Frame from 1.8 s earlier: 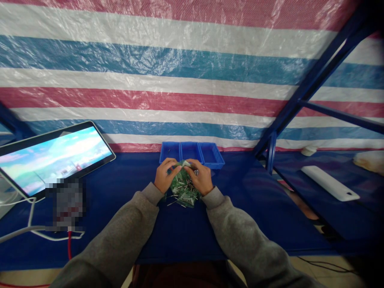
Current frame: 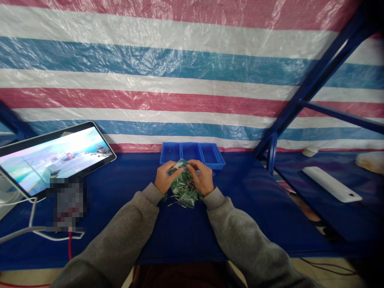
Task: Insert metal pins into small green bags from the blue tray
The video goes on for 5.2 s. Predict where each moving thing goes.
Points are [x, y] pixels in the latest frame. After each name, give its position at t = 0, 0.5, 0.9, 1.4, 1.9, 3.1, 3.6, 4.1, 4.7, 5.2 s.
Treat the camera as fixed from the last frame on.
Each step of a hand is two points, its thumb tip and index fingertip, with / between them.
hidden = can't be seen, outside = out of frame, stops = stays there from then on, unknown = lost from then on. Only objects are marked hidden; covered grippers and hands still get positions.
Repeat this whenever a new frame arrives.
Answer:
small green bag: [182, 166] [182, 166] [181, 165] [188, 153] stops
small green bag: hidden hidden hidden [163, 194] [160, 194] [161, 192] [173, 170] [188, 157] [185, 164] [185, 165]
left hand: [183, 171]/[181, 166] [178, 165]/[179, 164] [178, 166]/[177, 170] [168, 160]/[170, 163] [163, 194]/[163, 183] [165, 187]/[161, 186] [176, 162]/[173, 164] [187, 160]/[185, 161] [183, 164]/[183, 163] [181, 162]/[183, 161]
right hand: [189, 167]/[187, 163] [190, 168]/[184, 165] [187, 167]/[187, 169] [196, 159]/[195, 155] [190, 167]/[186, 166] [188, 167]/[185, 167] [185, 169]/[182, 167] [190, 164]/[191, 156] [188, 166]/[188, 165] [190, 167]/[187, 159]

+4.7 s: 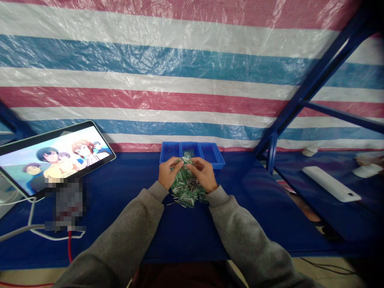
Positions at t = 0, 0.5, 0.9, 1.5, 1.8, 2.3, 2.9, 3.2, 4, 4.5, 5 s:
left hand: [184, 164]/[183, 163] [181, 162]/[183, 161] [187, 168]/[186, 164] [181, 163]/[186, 164] [184, 166]/[186, 167] [185, 167]/[182, 166] [183, 164]/[181, 159] [180, 165]/[184, 161] [183, 164]/[178, 158] [175, 157]/[181, 166] [184, 164]/[180, 157]
right hand: [188, 166]/[188, 164] [191, 167]/[187, 159] [191, 164]/[191, 164] [190, 165]/[188, 163] [189, 165]/[190, 161] [190, 164]/[190, 163] [192, 163]/[190, 159] [199, 162]/[191, 158] [196, 162]/[190, 155] [191, 165]/[188, 163] [198, 162]/[192, 156]

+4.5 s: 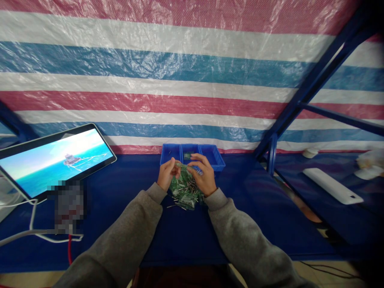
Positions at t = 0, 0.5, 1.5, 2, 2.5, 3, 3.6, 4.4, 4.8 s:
small green bag: [182, 169] [186, 164] [184, 165] [186, 163] [185, 169] [182, 166] [188, 165] [188, 155] [188, 155]
left hand: [175, 160]/[181, 168] [184, 166]/[180, 159] [181, 164]/[178, 159] [183, 167]/[180, 164] [181, 166]/[184, 163] [182, 165]/[177, 160] [174, 163]/[177, 167] [172, 165]/[173, 165] [170, 163]/[171, 163]
right hand: [191, 167]/[188, 165] [198, 165]/[192, 159] [192, 168]/[187, 164] [194, 165]/[192, 158] [190, 167]/[188, 166] [191, 168]/[187, 162] [193, 166]/[193, 166] [176, 204]/[175, 200] [173, 201]/[175, 200]

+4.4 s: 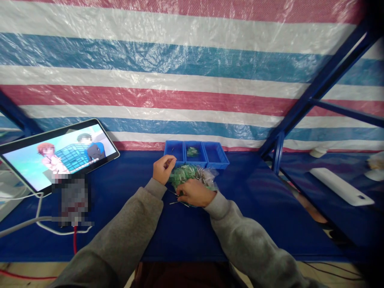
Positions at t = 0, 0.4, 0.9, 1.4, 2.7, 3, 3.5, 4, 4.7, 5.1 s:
metal pin: [174, 202] [174, 196] [173, 189] [189, 165] [184, 161] [186, 165] [185, 165] [187, 165] [186, 165] [185, 167]
left hand: [176, 161]/[176, 161] [174, 159]/[174, 159] [173, 159]/[173, 159] [173, 159]/[175, 153] [181, 166]/[182, 164] [183, 168]/[184, 167] [182, 168]/[183, 168] [183, 169]/[184, 167] [183, 169]/[184, 167] [181, 168]/[181, 171]
right hand: [179, 200]/[178, 196] [176, 197]/[178, 197] [176, 191]/[177, 191] [189, 167]/[188, 169] [189, 161]/[188, 164] [191, 164]/[190, 170] [191, 166]/[189, 168] [191, 166]/[191, 170] [191, 167]/[190, 171] [187, 170]/[187, 170]

